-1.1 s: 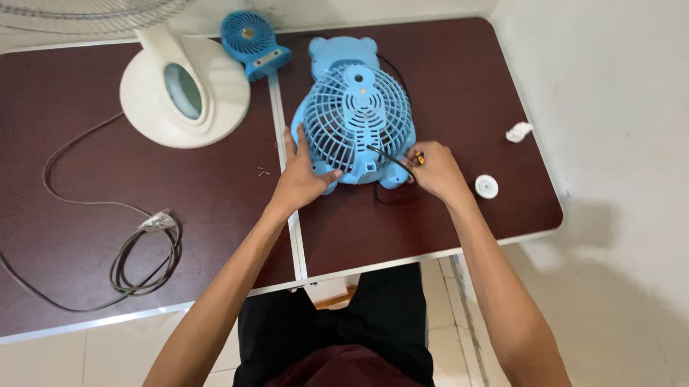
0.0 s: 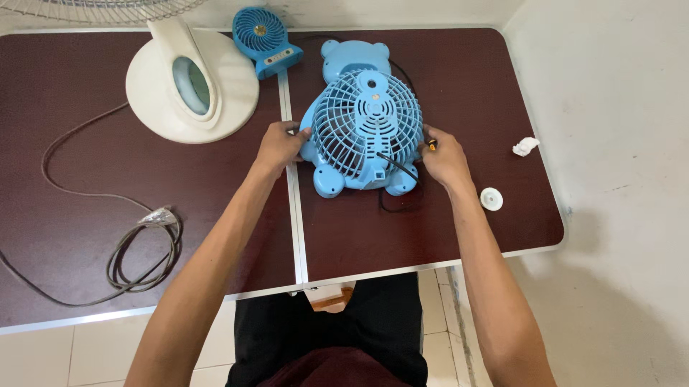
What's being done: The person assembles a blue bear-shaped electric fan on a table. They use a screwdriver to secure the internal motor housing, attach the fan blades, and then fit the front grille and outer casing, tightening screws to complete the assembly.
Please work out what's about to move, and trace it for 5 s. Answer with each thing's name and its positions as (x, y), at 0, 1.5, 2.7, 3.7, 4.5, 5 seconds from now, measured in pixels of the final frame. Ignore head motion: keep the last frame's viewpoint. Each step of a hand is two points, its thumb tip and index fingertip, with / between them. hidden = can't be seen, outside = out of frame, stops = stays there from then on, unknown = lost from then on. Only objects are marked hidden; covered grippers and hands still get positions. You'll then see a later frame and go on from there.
orange and black screwdriver: (432, 145) (441, 164) (428, 157) (458, 137) (259, 156) (262, 155)
left hand: (309, 129)/(304, 129) (311, 134)/(302, 125) (332, 127)/(323, 94) (305, 141)/(293, 104) (222, 189)/(223, 177) (233, 189)/(234, 177)
right hand: (418, 143)/(421, 123) (423, 140)/(420, 143) (416, 149)/(420, 131) (447, 137)/(460, 102) (251, 160)/(252, 140) (255, 158)/(256, 140)

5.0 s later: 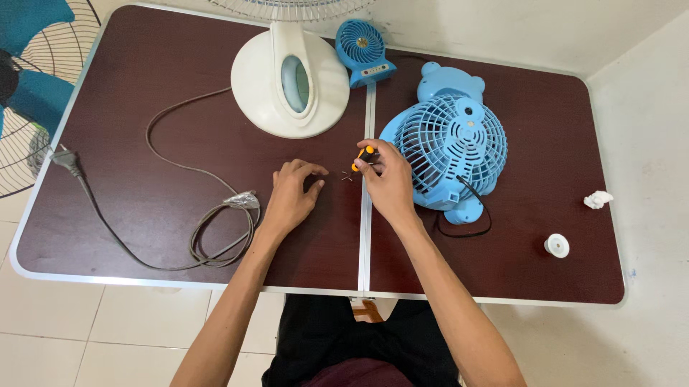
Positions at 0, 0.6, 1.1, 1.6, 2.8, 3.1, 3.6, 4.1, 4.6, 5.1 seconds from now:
orange and black screwdriver: (362, 159) (367, 160) (383, 162) (393, 163) (459, 149) (458, 148) (415, 160) (410, 163) (405, 168) (405, 168)
small metal screw: hidden hidden (349, 183) (355, 185) (395, 171) hidden hidden hidden hidden hidden
left hand: (321, 185)/(324, 174) (328, 187)/(331, 176) (349, 191)/(349, 175) (356, 188)/(353, 183) (391, 172)/(391, 169) (397, 168)/(387, 172) (365, 154)/(363, 155) (366, 159)/(364, 155) (366, 162)/(366, 155) (340, 168)/(339, 160)
right hand: (355, 161)/(359, 144) (361, 162)/(366, 145) (379, 163)/(383, 147) (389, 164)/(393, 148) (454, 146)/(461, 130) (451, 146)/(460, 129) (405, 165)/(409, 147) (397, 175)/(408, 157) (403, 166)/(400, 149) (399, 169)/(401, 154)

